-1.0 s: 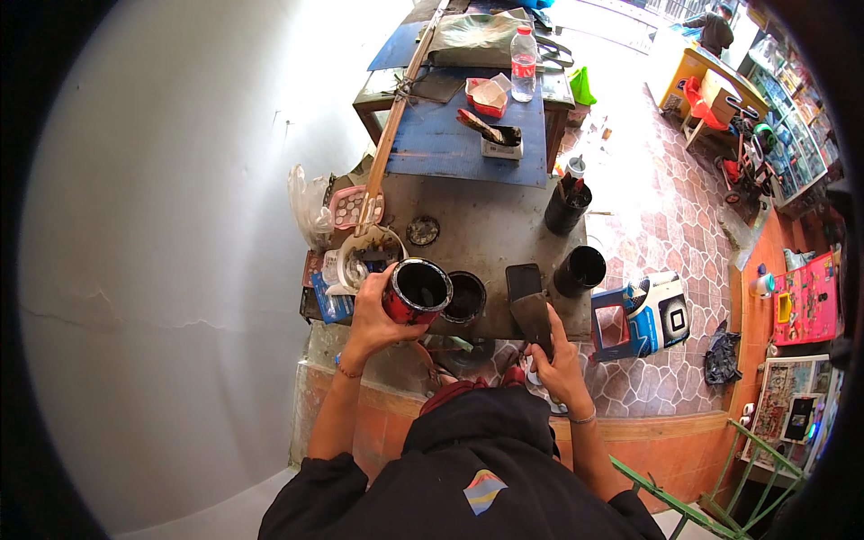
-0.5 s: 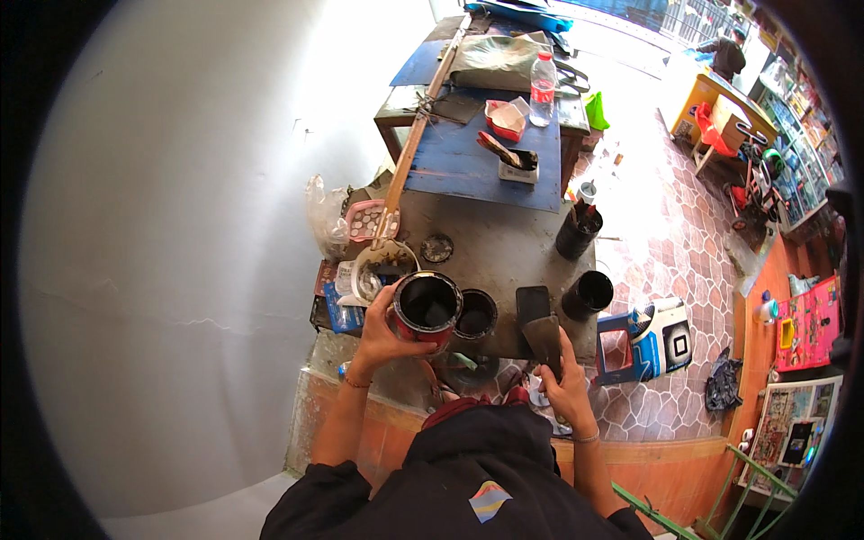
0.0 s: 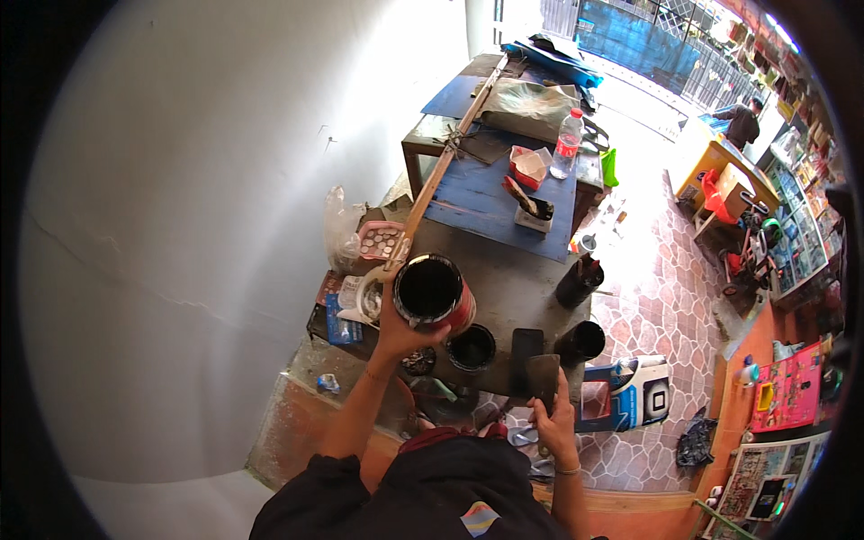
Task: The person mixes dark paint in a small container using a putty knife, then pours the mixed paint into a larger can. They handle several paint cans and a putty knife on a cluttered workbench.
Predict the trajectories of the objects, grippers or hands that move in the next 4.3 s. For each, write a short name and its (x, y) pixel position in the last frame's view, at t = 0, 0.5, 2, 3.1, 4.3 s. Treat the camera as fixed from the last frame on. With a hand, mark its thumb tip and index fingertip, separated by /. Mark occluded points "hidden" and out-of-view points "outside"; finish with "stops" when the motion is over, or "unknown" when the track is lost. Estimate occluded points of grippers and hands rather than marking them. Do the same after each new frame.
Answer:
red paint can: (435, 296) (472, 267) (478, 273) (488, 280) (493, 286)
putty knife with pale handle: (544, 386) (529, 299) (522, 311) stops
round paint can lid: hidden hidden hidden (453, 264) (494, 273)
left hand: (448, 327)/(408, 266) (483, 292)/(457, 246) (445, 302)/(447, 249) (461, 283)/(451, 244) (488, 280)/(483, 256)
right hand: (537, 403)/(558, 365) (526, 325)/(531, 296) (466, 301)/(512, 252) (492, 309)/(526, 271) (512, 380)/(529, 352)

